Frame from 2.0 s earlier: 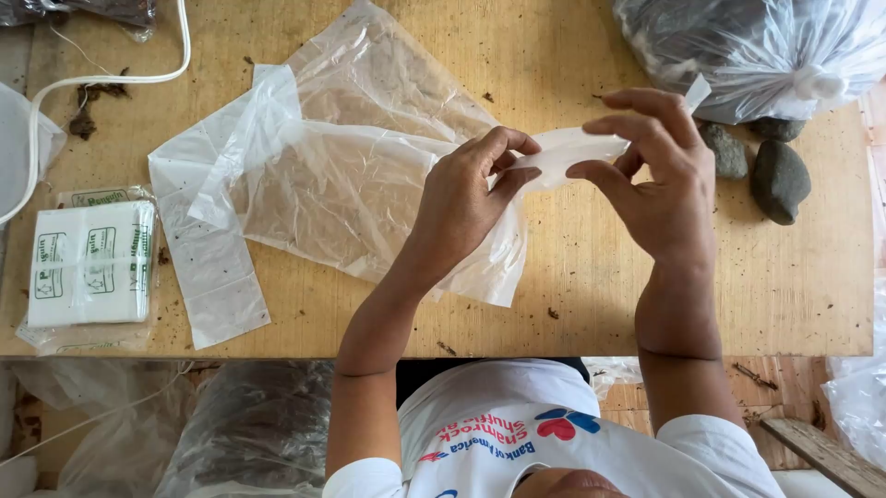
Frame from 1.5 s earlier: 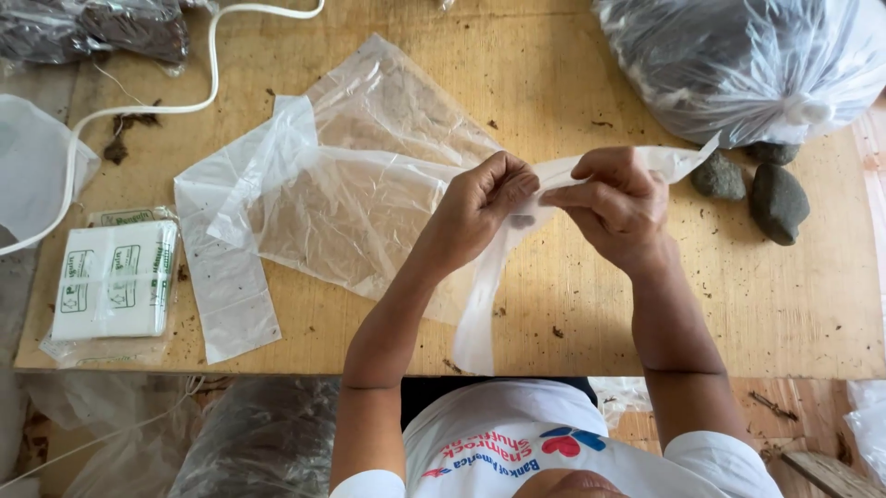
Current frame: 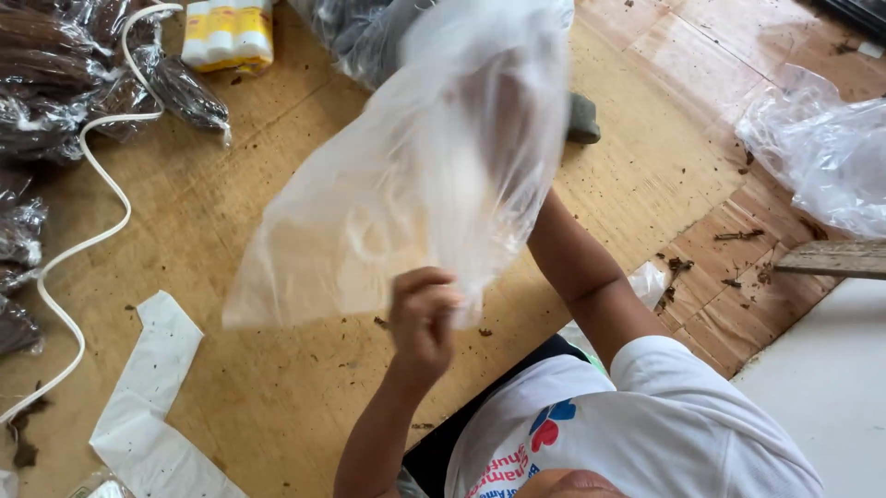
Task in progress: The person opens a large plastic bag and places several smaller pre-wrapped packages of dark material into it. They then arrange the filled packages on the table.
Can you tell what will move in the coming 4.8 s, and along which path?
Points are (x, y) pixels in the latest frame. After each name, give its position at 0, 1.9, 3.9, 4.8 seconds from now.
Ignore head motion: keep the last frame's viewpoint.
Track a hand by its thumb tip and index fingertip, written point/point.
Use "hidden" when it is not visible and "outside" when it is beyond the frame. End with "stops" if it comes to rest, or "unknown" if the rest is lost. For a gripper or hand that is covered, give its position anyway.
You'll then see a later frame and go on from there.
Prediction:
large clear plastic bag: (422, 173) (234, 231) outside (184, 416)
left hand: (448, 300)/(456, 297) (280, 306)/(309, 269) (198, 458)/(185, 415) (301, 475)/(262, 474)
right hand: (456, 176)/(434, 100) (417, 215)/(416, 176) unknown

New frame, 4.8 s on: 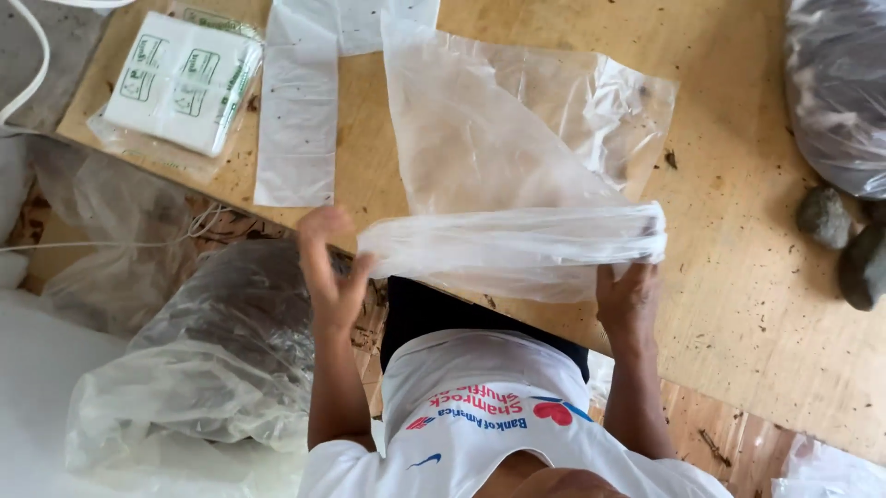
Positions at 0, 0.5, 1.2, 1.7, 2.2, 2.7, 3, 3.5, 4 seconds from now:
large clear plastic bag: (519, 173) (547, 163) (610, 131) (697, 165) (681, 163) (473, 105) (471, 105) (468, 94) (468, 94)
left hand: (385, 259)/(359, 222) (406, 199)/(410, 182) (464, 158)/(477, 150) (527, 179)/(576, 61) (517, 163)/(539, 68) (461, 226)/(436, 216) (521, 327)/(534, 274) (543, 456)/(561, 461) (560, 406)/(547, 416)
right hand: (615, 259)/(654, 220) (670, 249)/(672, 240) (689, 239)/(726, 186) (755, 231)/outside (743, 217)/(885, 182) (618, 117)/(649, 69) (593, 139)/(645, 83) (588, 138)/(605, 104) (591, 137)/(601, 110)

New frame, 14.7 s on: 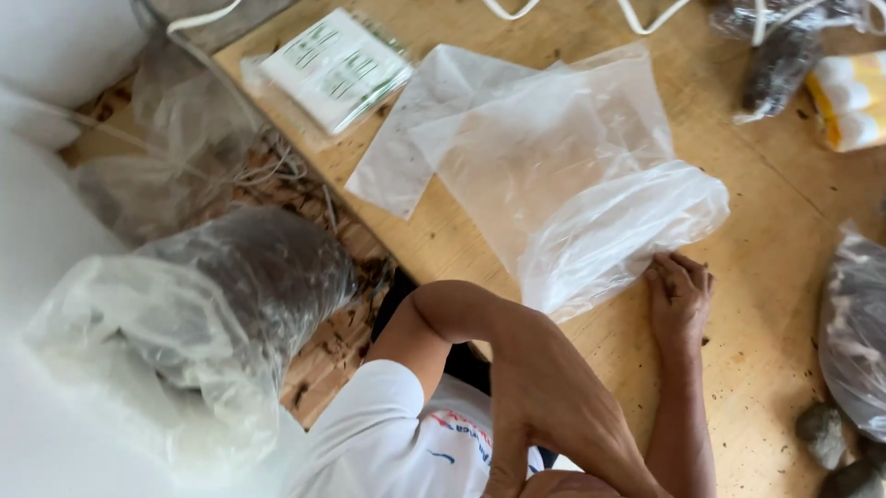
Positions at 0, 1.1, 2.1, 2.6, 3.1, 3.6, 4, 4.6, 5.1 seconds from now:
stack of folded white bags with green print: (335, 69) (335, 69) (348, 71) (343, 77) (301, 108) (194, 113) (295, 61) (360, 74) (360, 74)
clear plastic wrapper with green labels: (330, 83) (330, 83) (330, 83) (330, 83) (330, 83) (330, 83) (330, 83) (296, 160) (195, 145)
left hand: outside (392, 116)/(383, 73) (333, 83)/(299, 39) (318, 78)/(289, 67) (287, 109)/(240, 121) (185, 137)/(182, 131) (291, 74)/(277, 71) (284, 101)/(234, 109) (177, 127)/(165, 130)
right hand: (650, 269)/(657, 254) (652, 267)/(660, 253) (638, 275)/(664, 250) (618, 270)/(654, 248) (606, 271)/(657, 258) (623, 256)/(660, 237) (629, 253)/(660, 224) (619, 200)/(662, 184) (635, 143)/(667, 147)

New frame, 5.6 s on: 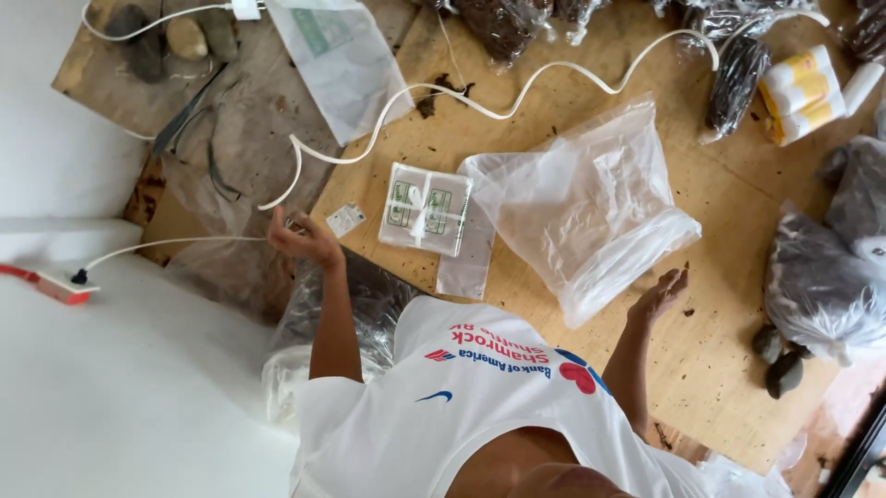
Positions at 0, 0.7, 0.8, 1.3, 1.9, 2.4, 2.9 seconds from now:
bunch of plastic-wrapped dark brown packages: (505, 24) (505, 24) (505, 24) (505, 24) (505, 24) outside (652, 73)
left hand: (294, 214)/(275, 208) (490, 201)/(496, 193) (492, 206)/(497, 200) (468, 137)/(456, 115) (464, 120)/(444, 102) stops
right hand: (679, 265)/(691, 265) (581, 186)/(604, 166) (569, 183)/(597, 163) (568, 188)/(586, 176) (504, 49)/(518, 15) (499, 32)/(510, 16) (625, 111)/(643, 115)

